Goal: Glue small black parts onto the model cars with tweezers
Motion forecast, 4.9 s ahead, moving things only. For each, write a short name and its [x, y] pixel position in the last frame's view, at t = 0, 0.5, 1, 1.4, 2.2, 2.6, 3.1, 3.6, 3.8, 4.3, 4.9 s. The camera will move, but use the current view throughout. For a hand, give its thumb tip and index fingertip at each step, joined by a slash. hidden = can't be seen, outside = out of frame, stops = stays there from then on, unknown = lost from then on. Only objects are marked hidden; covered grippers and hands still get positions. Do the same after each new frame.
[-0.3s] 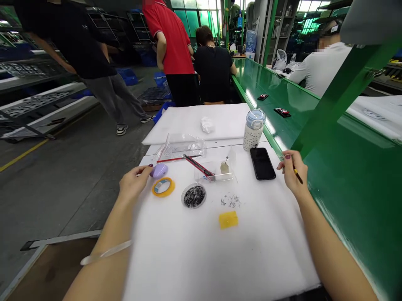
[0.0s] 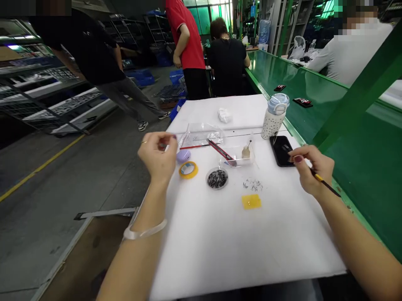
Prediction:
black tweezers with yellow band: [317, 176] [290, 175] [291, 168] [284, 169] [290, 172] [272, 200] [280, 198] [290, 173] [286, 176] [283, 177] [321, 206]
left hand: [174, 137]/[173, 139] [220, 159]/[220, 160] [219, 161]/[219, 162] [218, 161]/[219, 163] [223, 162]/[219, 174] [255, 190]/[251, 206] [262, 200]/[258, 213] [272, 259]/[275, 239] [272, 259]/[274, 240] [274, 261]/[275, 240] [263, 253]/[272, 246]
right hand: [295, 155]/[289, 158] [272, 165]/[275, 179] [272, 159]/[281, 174] [264, 165]/[266, 171] [269, 164]/[266, 170] [254, 182]/[263, 199] [257, 182]/[267, 202] [256, 170]/[264, 179] [258, 169]/[264, 175] [256, 176]/[265, 189] [275, 174]/[281, 168]

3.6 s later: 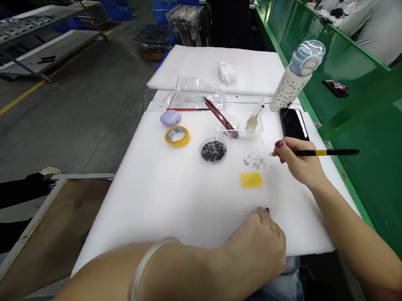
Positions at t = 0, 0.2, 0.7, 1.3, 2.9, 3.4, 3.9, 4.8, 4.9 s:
black tweezers with yellow band: [315, 153] [304, 157] [304, 157] [344, 195] outside [305, 137] [307, 126] [283, 227] [286, 240]
red and white model car on black base: hidden hidden hidden hidden [246, 255] [220, 227] [227, 223] [231, 221] [230, 222]
thin glue needle with black tip: [259, 111] [259, 111] [259, 111] [259, 111] [259, 111] [259, 111] [259, 111] [254, 211] [255, 211]
left hand: [270, 238]/[274, 220] [270, 238]/[273, 220] [271, 240]/[273, 220] [260, 232]/[270, 225] [214, 267]/[197, 207] [218, 255]/[205, 207] [228, 258]/[216, 202] [234, 261]/[219, 200] [234, 258]/[220, 201]
right hand: [271, 145]/[274, 157] [269, 145]/[273, 152] [270, 152]/[274, 168] [298, 152]/[299, 146] [262, 298]/outside [286, 138]/[304, 133] [288, 132]/[320, 120] [257, 191]/[269, 208] [255, 202]/[262, 217]

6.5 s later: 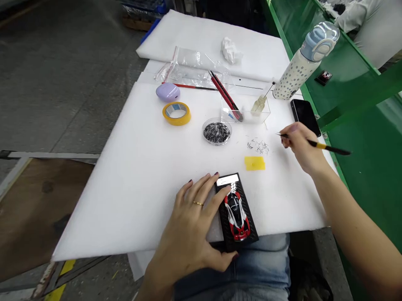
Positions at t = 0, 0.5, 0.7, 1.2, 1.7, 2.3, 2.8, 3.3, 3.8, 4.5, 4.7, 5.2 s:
black tweezers with yellow band: [315, 144] [292, 119] [298, 119] [298, 126] [300, 129] [302, 185] [288, 173] [293, 203] [290, 221] [284, 220] stops
left hand: [233, 247]/[228, 189] [235, 257]/[229, 189] unknown
right hand: [289, 124]/[281, 134] [273, 121]/[275, 130] [277, 122]/[279, 129] [273, 135]/[281, 137] [271, 143]/[283, 143] [267, 177]/[278, 188] [256, 165]/[265, 172] [273, 192]/[282, 205] [262, 214]/[275, 224] [259, 210]/[272, 224] [259, 213]/[272, 225] [261, 211]/[273, 221]

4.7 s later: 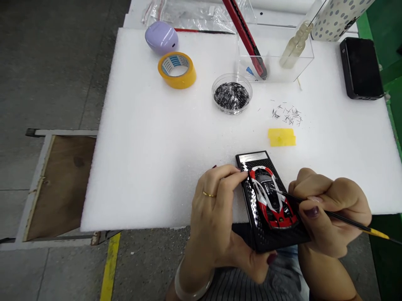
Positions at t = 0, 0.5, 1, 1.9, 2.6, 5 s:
black tweezers with yellow band: [344, 218] [343, 219] [342, 219] [343, 218] [388, 244] [363, 259]
red and white model car on black base: [271, 199] [272, 200] [272, 200] [272, 199] [299, 190] hidden
left hand: [281, 250]/[246, 175] [283, 249]/[248, 174] [283, 253]/[249, 175] [283, 247]/[248, 175] [356, 244]/[292, 205] [259, 221]/[255, 158]
right hand: [301, 204]/[320, 221] [304, 203]/[320, 215] [296, 201]/[313, 210] [315, 204]/[326, 210] [317, 211]/[345, 202] [329, 214]/[359, 230]

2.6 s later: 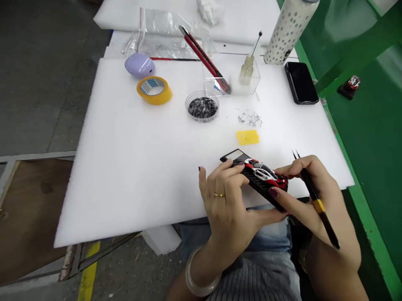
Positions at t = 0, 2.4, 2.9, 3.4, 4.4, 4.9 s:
black tweezers with yellow band: [315, 199] [307, 217] [279, 64] [335, 147] [310, 170] [276, 58]
red and white model car on black base: [261, 175] outside hidden hidden hidden hidden
red and white model car on black base: hidden [274, 172] [231, 180] [233, 177] [232, 176] [233, 180]
thin glue needle with black tip: [256, 45] [256, 45] [259, 49] [271, 138] [268, 148] [255, 42]
left hand: [297, 205]/[250, 184] [238, 212]/[221, 152] [226, 203]/[225, 159] [234, 208]/[225, 156] [234, 208]/[225, 157] [233, 210]/[227, 159]
right hand: [273, 187]/[290, 177] [284, 189]/[301, 196] [262, 42]/[264, 68] [295, 98]/[309, 118] [292, 127]/[295, 149] outside/[269, 36]

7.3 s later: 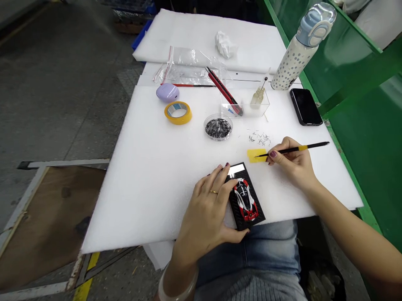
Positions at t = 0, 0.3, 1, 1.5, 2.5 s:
black tweezers with yellow band: [293, 150] [297, 175] [283, 180] [283, 181] [311, 182]
red and white model car on black base: [244, 197] [247, 194] [245, 193] [245, 193] [255, 194]
left hand: [244, 227]/[237, 182] [261, 233]/[236, 173] [259, 228]/[234, 173] [260, 229]/[235, 172] [281, 233]/[242, 176]
right hand: [270, 155]/[277, 157] [278, 173]/[285, 178] [265, 179]/[271, 185] [264, 180]/[269, 186] [299, 174]/[294, 178]

